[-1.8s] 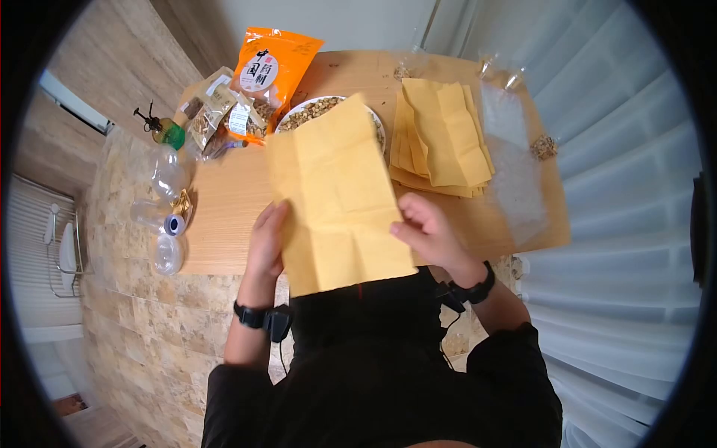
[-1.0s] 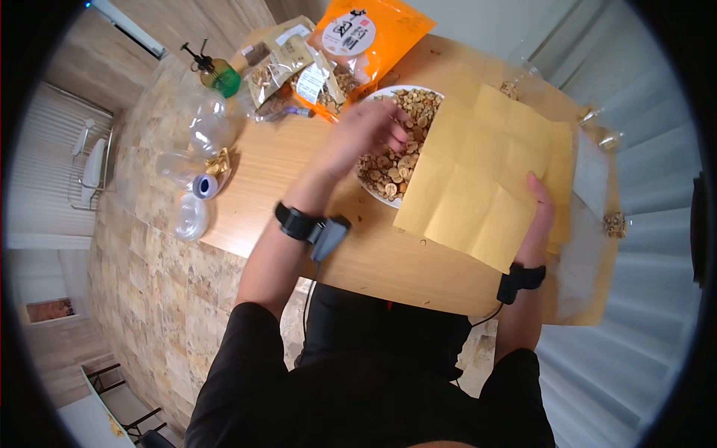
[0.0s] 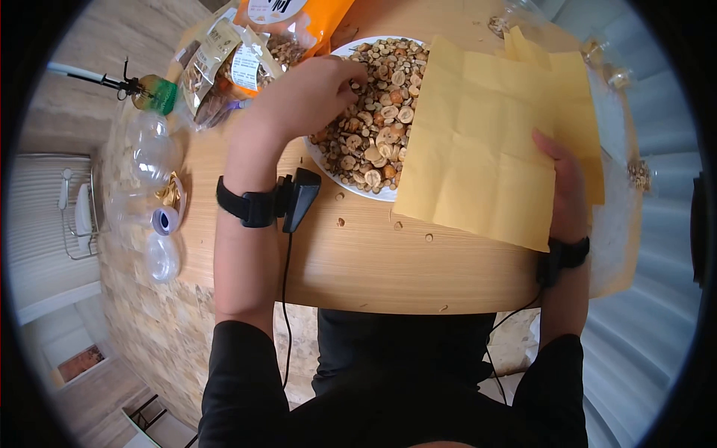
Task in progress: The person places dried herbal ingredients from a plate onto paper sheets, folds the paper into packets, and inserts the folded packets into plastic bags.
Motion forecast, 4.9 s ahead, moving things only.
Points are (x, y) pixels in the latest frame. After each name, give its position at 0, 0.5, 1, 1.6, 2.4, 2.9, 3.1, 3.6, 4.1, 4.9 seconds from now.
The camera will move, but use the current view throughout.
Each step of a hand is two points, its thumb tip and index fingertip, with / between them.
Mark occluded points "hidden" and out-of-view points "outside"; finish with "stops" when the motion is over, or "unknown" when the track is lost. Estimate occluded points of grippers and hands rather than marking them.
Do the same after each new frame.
yellow paper sheet: (479, 143) (491, 145) (495, 147) (465, 165) (484, 166) (500, 182) (511, 183) (526, 184) (525, 186) (507, 198)
pinch of dried herb slices: hidden hidden (382, 90) (471, 149) (447, 137) (465, 162) (475, 162) (492, 165) (496, 163) (485, 184)
left hand: (352, 97)/(356, 81) (367, 111)/(385, 99) (373, 99)/(380, 88) (455, 147)/(465, 139) (422, 92)/(410, 44) (445, 120)/(438, 71) (421, 89)/(403, 59) (351, 90)/(360, 70) (366, 102)/(367, 86) (468, 113)/(476, 100)
right hand: (539, 132)/(515, 126) (545, 147)/(526, 133) (557, 143)/(531, 127) (532, 151)/(498, 137) (553, 137)/(510, 118) (534, 147)/(491, 129) (532, 144)/(485, 126) (539, 137)/(483, 119) (553, 136)/(485, 115) (541, 178)/(500, 133)

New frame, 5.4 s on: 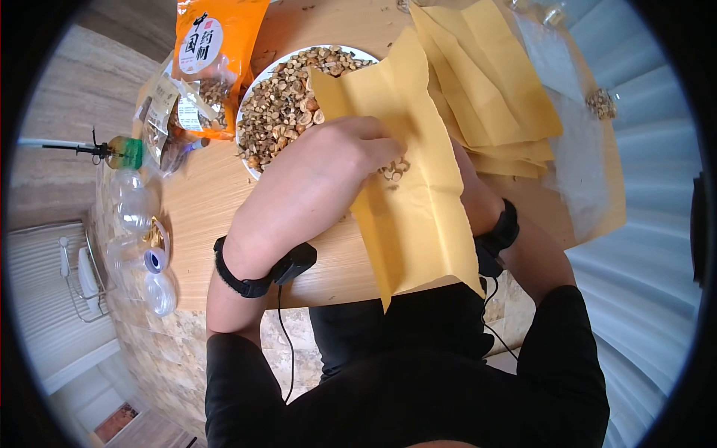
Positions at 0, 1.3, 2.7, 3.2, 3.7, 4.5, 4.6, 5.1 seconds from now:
yellow paper sheet: (406, 174) (445, 141) (410, 167) (400, 170) (407, 166) (445, 147) (450, 143) (430, 157)
pinch of dried herb slices: (394, 169) hidden (395, 166) (392, 169) (399, 160) (424, 138) (429, 133) (409, 152)
pinch of dried herb slices: hidden hidden (386, 134) (389, 156) (397, 153) (421, 131) (426, 126) (406, 146)
left hand: (380, 162)/(393, 147) (296, 113)/(299, 103) (372, 138)/(373, 126) (343, 145)/(368, 129) (370, 204)/(396, 190) (264, 118)/(264, 111) (275, 123)/(272, 117) (357, 125)/(350, 135)
right hand: (414, 149)/(386, 123) (465, 90)/(400, 84) (414, 148)/(382, 123) (417, 114)/(373, 119) (424, 111)/(378, 111) (464, 88)/(392, 92) (462, 84)/(397, 89) (432, 101)/(382, 102)

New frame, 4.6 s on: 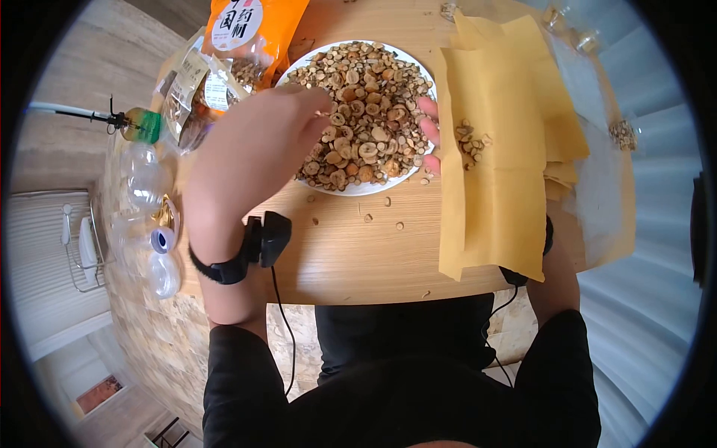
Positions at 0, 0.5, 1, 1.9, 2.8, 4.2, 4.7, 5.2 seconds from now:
yellow paper sheet: (491, 159) (471, 170) (434, 190) (383, 186) (408, 221) (398, 147) (400, 154) (387, 176)
pinch of dried herb slices: (472, 146) (451, 163) hidden hidden hidden hidden hidden hidden
pinch of dried herb slices: (469, 139) (449, 156) hidden hidden hidden hidden hidden hidden
left hand: (321, 113)/(317, 106) (406, 128)/(395, 137) (403, 166)/(400, 157) (322, 128)/(348, 110) (342, 163)/(386, 153) (378, 160)/(361, 113) (380, 158)/(377, 164) (361, 154)/(380, 146)
right hand: (511, 103)/(444, 97) (480, 116)/(430, 108) (440, 118)/(380, 145) (385, 207)/(369, 179) (425, 163)/(387, 157) (421, 151)/(389, 147) (430, 141)/(387, 154) (411, 150)/(394, 162)

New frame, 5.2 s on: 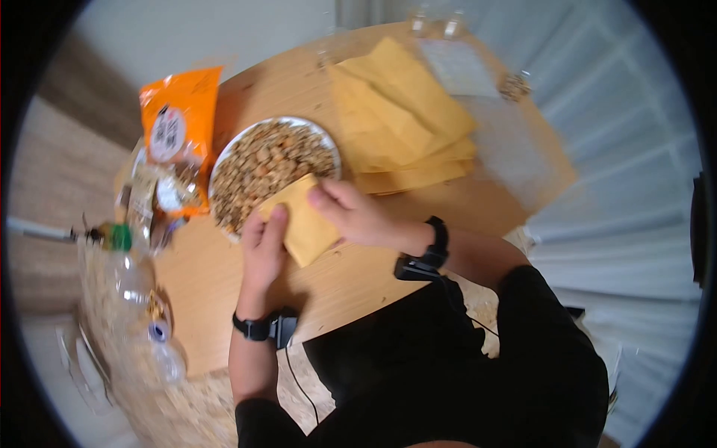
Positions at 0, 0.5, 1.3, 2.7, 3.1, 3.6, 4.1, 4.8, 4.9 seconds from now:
yellow paper sheet: (303, 218) (279, 213) (271, 210) (311, 236) (312, 234) (313, 239) (323, 252) (321, 254) (327, 259)
clear printed plastic bag: hidden hidden (504, 149) (340, 168) (332, 171) (331, 189) (346, 186) (388, 222) (392, 231)
left hand: (279, 209)/(292, 199) (259, 202)/(266, 182) (253, 201)/(260, 179) (319, 239)/(317, 224) (317, 230)/(316, 223) (323, 249)/(324, 232) (329, 253)/(330, 246) (322, 247)/(319, 249) (329, 253)/(326, 252)
right hand: (309, 193)/(306, 207) (473, 122)/(465, 127) (524, 140)/(531, 144) (341, 211)/(325, 195) (357, 219)/(338, 195) (359, 232)/(338, 212) (380, 210)/(357, 200) (499, 166)/(496, 141) (485, 166)/(487, 130)

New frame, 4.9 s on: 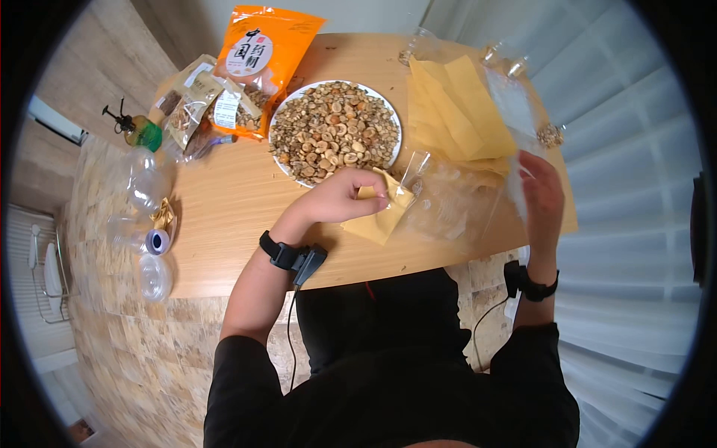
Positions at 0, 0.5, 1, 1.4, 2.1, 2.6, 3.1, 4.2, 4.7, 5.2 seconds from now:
yellow paper sheet: (380, 208) (378, 209) (359, 166) (333, 120) (403, 103) (402, 123) (390, 97) (399, 152) (378, 114) (369, 96)
clear printed plastic bag: (444, 202) (429, 216) (415, 192) (384, 163) (392, 172) (381, 183) (379, 188) (390, 191) (381, 183) (373, 183)
left hand: (384, 204)/(381, 203) (379, 211)/(380, 206) (357, 159)/(357, 161) (318, 109)/(305, 79) (394, 94)/(387, 84) (394, 110)/(386, 105) (378, 80)/(378, 70) (392, 133)/(396, 125) (370, 96)/(364, 96) (359, 79)/(351, 81)
right hand: (527, 175)/(534, 151) (437, 174)/(432, 165) (412, 139)/(412, 144) (417, 120)/(406, 125) (423, 118)/(413, 122) (423, 120)/(413, 123) (408, 130)/(397, 132) (417, 128)/(407, 131) (402, 140)/(398, 118) (395, 152)/(396, 149)

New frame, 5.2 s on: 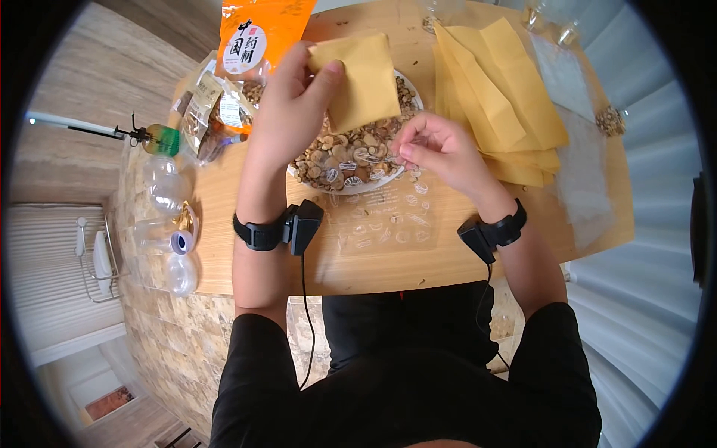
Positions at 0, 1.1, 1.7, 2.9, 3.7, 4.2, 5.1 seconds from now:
yellow paper sheet: (356, 83) (377, 158) (351, 274) (295, 327) (306, 300) (303, 338) (235, 249)
clear printed plastic bag: (375, 190) (378, 157) (346, 248) (300, 307) (307, 287) (306, 326) (239, 237)
left hand: (337, 65)/(331, 68) (357, 97)/(336, 51) (276, 213)/(278, 197) (237, 280)/(220, 247) (278, 285)/(271, 264) (284, 317)/(282, 305) (227, 249)/(198, 227)
right hand: (403, 150)/(405, 146) (425, 123)/(423, 120) (432, 190)/(430, 106) (405, 273)/(393, 255) (364, 275)/(355, 258) (331, 320)/(318, 305) (468, 218)/(452, 212)

